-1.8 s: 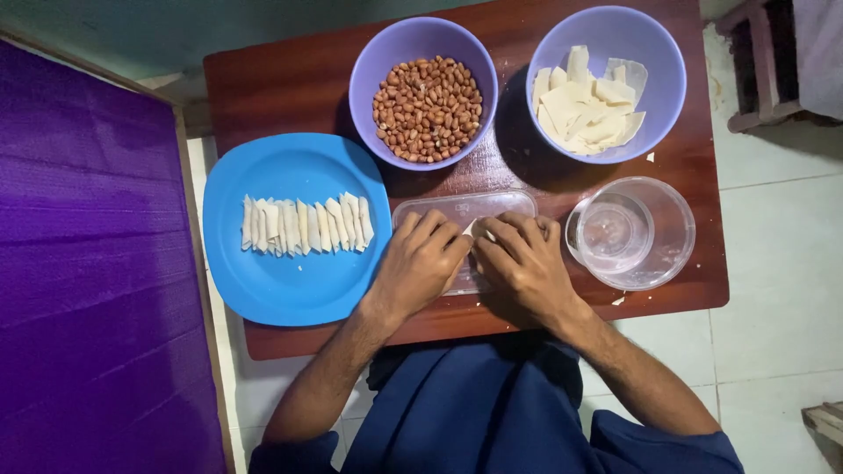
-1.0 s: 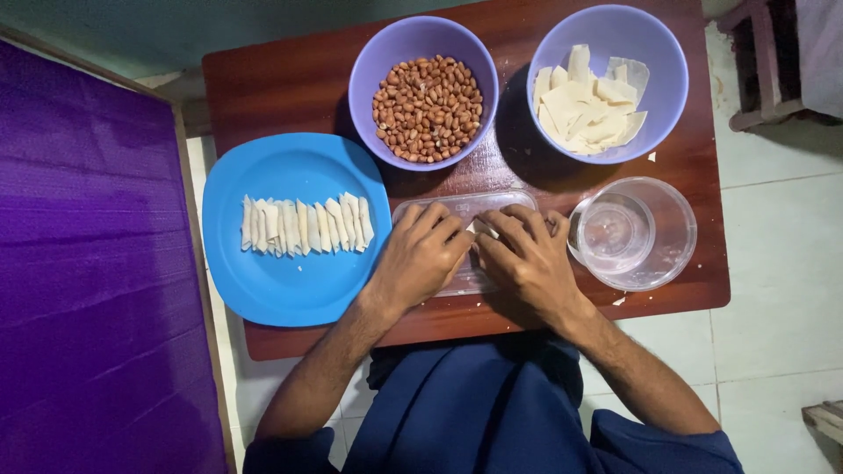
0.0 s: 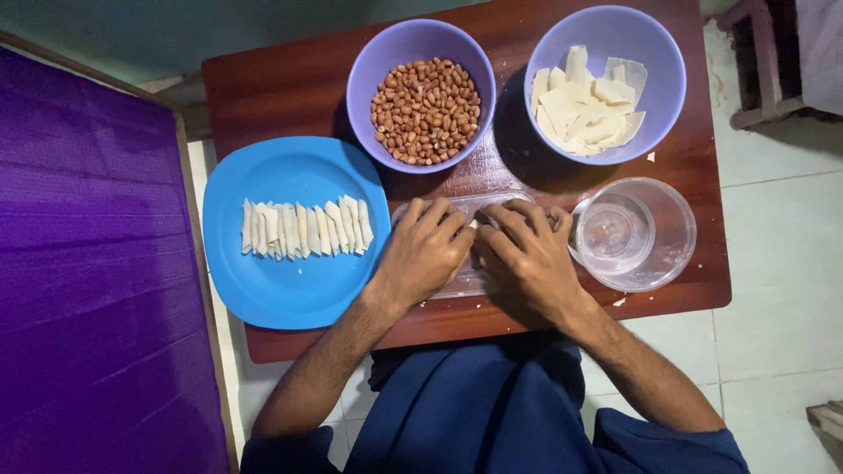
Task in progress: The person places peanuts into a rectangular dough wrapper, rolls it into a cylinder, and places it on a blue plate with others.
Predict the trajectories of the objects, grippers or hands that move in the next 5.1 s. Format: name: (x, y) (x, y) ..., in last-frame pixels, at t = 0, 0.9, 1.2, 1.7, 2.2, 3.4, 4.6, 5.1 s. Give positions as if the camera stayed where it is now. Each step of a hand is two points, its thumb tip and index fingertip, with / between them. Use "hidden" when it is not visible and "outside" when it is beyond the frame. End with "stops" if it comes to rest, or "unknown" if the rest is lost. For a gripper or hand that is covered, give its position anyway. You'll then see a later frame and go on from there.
rolled dough wrapper: (473, 224) (472, 224) (466, 230) (462, 254) (459, 257) (469, 267) stops
left hand: (469, 238)/(464, 237) (465, 237)/(465, 231) (476, 245)/(470, 240) (468, 271)/(474, 258) (456, 261)/(467, 252) (470, 278)/(476, 265) stops
right hand: (484, 247)/(477, 230) (484, 238)/(478, 228) (478, 241)/(479, 228) (476, 261)/(480, 263) (536, 268)/(564, 238) (503, 305)/(516, 312) (520, 300)/(527, 269) (501, 302)/(512, 275)

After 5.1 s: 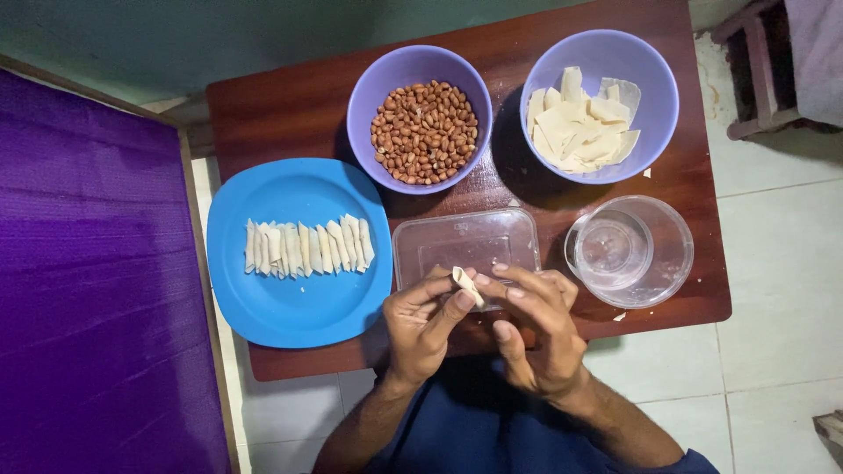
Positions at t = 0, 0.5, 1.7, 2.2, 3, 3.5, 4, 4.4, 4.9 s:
rolled dough wrapper: (468, 286) (462, 282) (458, 278) (461, 284) (455, 282) (443, 298) (411, 307) (337, 302) (283, 265)
left hand: (471, 294)/(475, 282) (470, 296)/(466, 288) (465, 291)/(464, 274) (462, 291)/(461, 274) (465, 293)/(459, 276) (460, 301)/(452, 284) (413, 314)/(402, 303) (334, 320)/(321, 311) (282, 278)/(274, 279)
right hand: (498, 325)/(509, 299) (480, 351)/(487, 320) (487, 327)/(506, 301) (506, 319)/(514, 281) (467, 309)/(498, 282) (467, 307)/(481, 277) (421, 310)/(417, 262) (349, 290)/(336, 256) (289, 249)/(270, 228)

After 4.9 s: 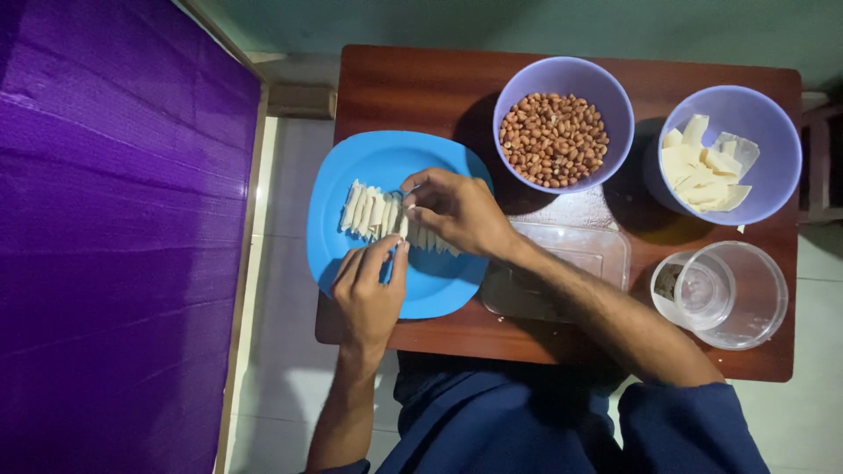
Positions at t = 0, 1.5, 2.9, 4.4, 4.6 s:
left hand: (401, 240)/(396, 239) (457, 234)/(445, 252) (537, 149)/(537, 117) (542, 95)/(565, 63) (517, 104)/(553, 68)
right hand: (409, 215)/(399, 190) (479, 253)/(477, 259) (561, 155)/(555, 122) (592, 114)/(572, 100) (577, 153)/(564, 132)

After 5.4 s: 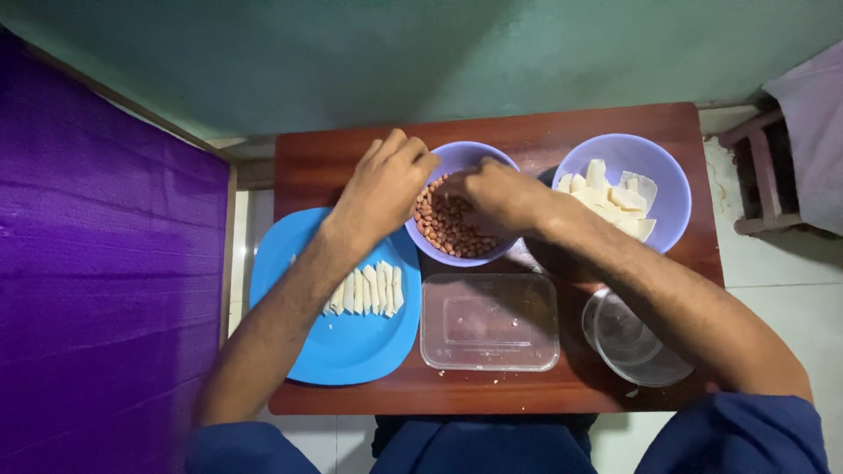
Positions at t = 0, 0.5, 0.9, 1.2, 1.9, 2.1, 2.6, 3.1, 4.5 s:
flat rectangular dough wrapper: hidden hidden hidden hidden hidden hidden hidden (631, 189) (662, 183)
left hand: (412, 189)/(424, 172) (443, 230)/(446, 202) (445, 214)/(450, 197) (442, 201)/(452, 189) (482, 229)/(503, 197) (456, 214)/(466, 196) (529, 187)/(528, 162) (562, 183)/(583, 175) (659, 192)/(668, 171)
right hand: (456, 216)/(458, 200) (477, 202)/(478, 192) (487, 191)/(481, 183) (480, 193)/(473, 192) (607, 185)/(583, 175) (615, 232)/(591, 200) (606, 209)/(599, 200) (653, 218)/(663, 214) (678, 188)/(667, 182)

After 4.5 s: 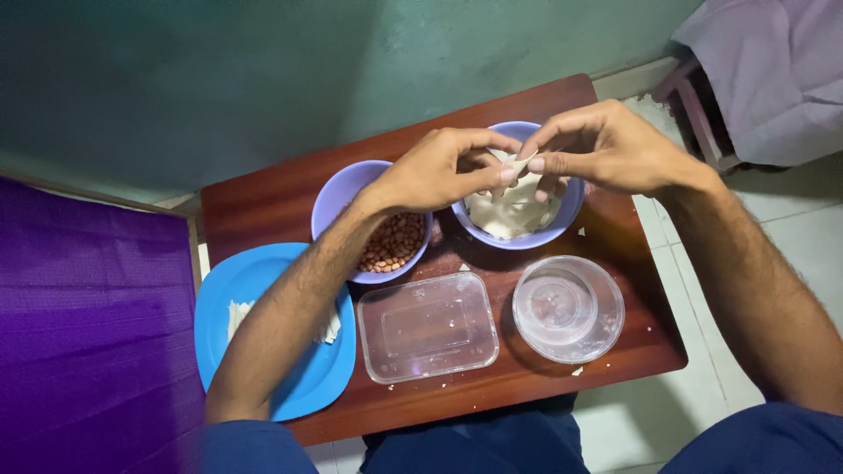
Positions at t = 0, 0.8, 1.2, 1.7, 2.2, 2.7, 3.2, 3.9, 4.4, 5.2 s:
flat rectangular dough wrapper: (518, 169) (512, 186) (505, 188) (510, 178) (508, 167) (512, 162) (500, 171) (504, 174) (498, 180) (496, 179)
left hand: (513, 178)/(524, 154) (498, 191)/(517, 155) (501, 180)/(517, 146) (503, 155)/(516, 123) (495, 155)/(500, 118) (495, 183)/(503, 129) (493, 169)/(487, 127) (496, 188)/(489, 190) (490, 171)/(480, 184) (489, 162)/(481, 181)
right hand: (532, 170)/(522, 166) (530, 181)/(517, 183) (512, 182)/(508, 162) (514, 199)/(503, 138) (512, 189)/(506, 144) (526, 150)/(522, 115) (512, 175)/(505, 130) (512, 168)/(509, 159) (508, 173)/(503, 166) (514, 178)/(505, 162)

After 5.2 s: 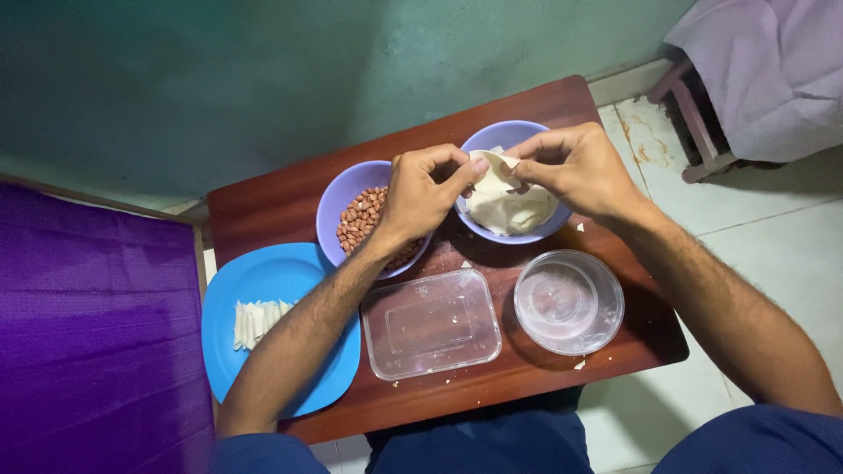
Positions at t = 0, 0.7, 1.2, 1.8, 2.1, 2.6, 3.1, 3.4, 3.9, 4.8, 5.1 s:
flat rectangular dough wrapper: (494, 175) (492, 177) (494, 189) (489, 186) (484, 193) (470, 194) (435, 232) (422, 275) (425, 360) (429, 375) (428, 360)
left hand: (487, 158)/(479, 177) (486, 171)/(482, 187) (481, 189)/(481, 188) (474, 205)/(472, 206) (473, 213)/(471, 212) (453, 202)/(450, 197) (432, 249)/(430, 243) (414, 291)/(411, 279) (411, 362)/(408, 359) (429, 370)/(424, 364) (422, 362)/(421, 364)
right hand: (512, 174)/(503, 159) (497, 185)/(490, 165) (495, 194)/(488, 179) (490, 178)/(487, 167) (480, 198)/(477, 185) (476, 192)/(476, 186) (446, 232)/(442, 219) (436, 272)/(433, 261) (419, 358)/(416, 350) (424, 346)/(427, 351) (430, 331)/(431, 341)

